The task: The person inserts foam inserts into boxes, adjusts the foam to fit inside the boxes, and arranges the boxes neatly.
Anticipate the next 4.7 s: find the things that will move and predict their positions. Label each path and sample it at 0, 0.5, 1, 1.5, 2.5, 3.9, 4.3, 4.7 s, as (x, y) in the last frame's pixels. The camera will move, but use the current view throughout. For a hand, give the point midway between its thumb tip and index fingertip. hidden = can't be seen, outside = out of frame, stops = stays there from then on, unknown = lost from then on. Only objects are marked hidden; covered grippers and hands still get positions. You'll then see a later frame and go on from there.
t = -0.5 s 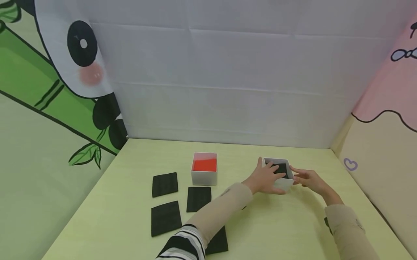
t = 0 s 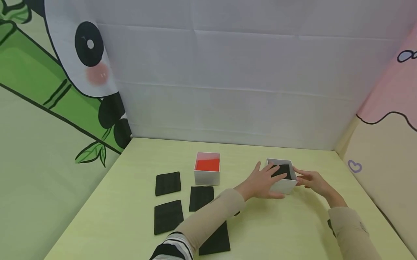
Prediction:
left hand: (279, 185) (271, 190) (262, 193) (246, 197) (217, 225) (214, 241) (214, 239) (213, 236)

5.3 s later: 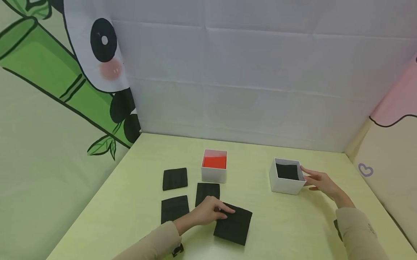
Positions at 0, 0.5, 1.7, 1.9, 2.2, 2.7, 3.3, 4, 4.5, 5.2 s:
black square foam insert: (233, 224) (241, 215) (256, 191) (259, 185) (265, 180) (274, 172) (281, 168) (285, 166) (290, 167) (290, 169)
left hand: (225, 215) (230, 206) (244, 184) (246, 178) (252, 172) (260, 166) (267, 162) (273, 160) (275, 160) (283, 172)

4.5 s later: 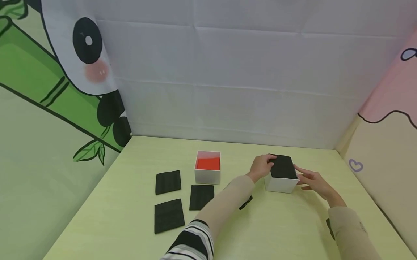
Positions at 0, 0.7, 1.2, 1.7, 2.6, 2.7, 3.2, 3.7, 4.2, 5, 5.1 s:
left hand: (269, 160) (276, 171) (277, 175) (279, 175) (276, 175) (275, 175) stops

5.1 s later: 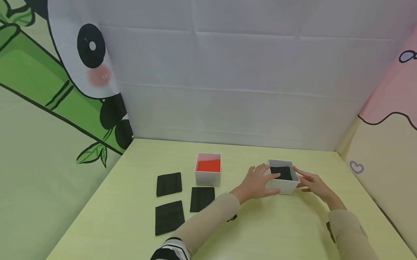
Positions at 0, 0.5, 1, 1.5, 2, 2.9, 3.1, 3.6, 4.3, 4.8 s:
left hand: (273, 182) (268, 186) (258, 186) (241, 188) (229, 191) (206, 196) (203, 196) (197, 200) (197, 199) (196, 196)

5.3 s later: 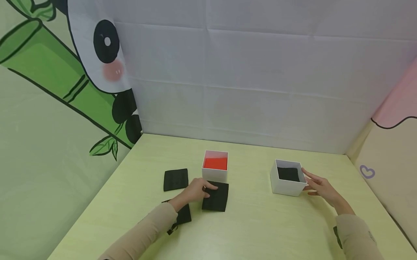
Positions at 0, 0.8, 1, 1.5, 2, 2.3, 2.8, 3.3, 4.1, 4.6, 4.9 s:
black square foam insert: (215, 196) (228, 198) (232, 198) (241, 198) (251, 193) (258, 191) (268, 182) (274, 180) (281, 172) (285, 176) (288, 175)
left hand: (208, 191) (219, 191) (222, 192) (232, 191) (241, 186) (246, 183) (256, 175) (263, 170) (267, 164) (272, 167) (275, 167)

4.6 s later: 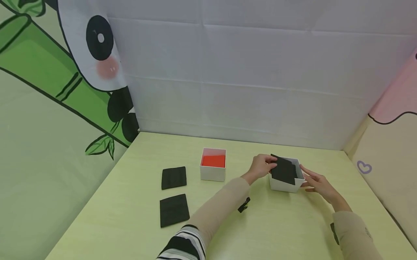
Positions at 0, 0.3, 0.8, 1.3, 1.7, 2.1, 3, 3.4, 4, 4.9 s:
black square foam insert: (283, 169) (286, 168) (289, 167) (290, 167) (290, 171) (292, 171) (289, 173) stops
left hand: (271, 161) (273, 161) (276, 161) (275, 162) (272, 168) (285, 171) (282, 178) (285, 181) (282, 182) (282, 177)

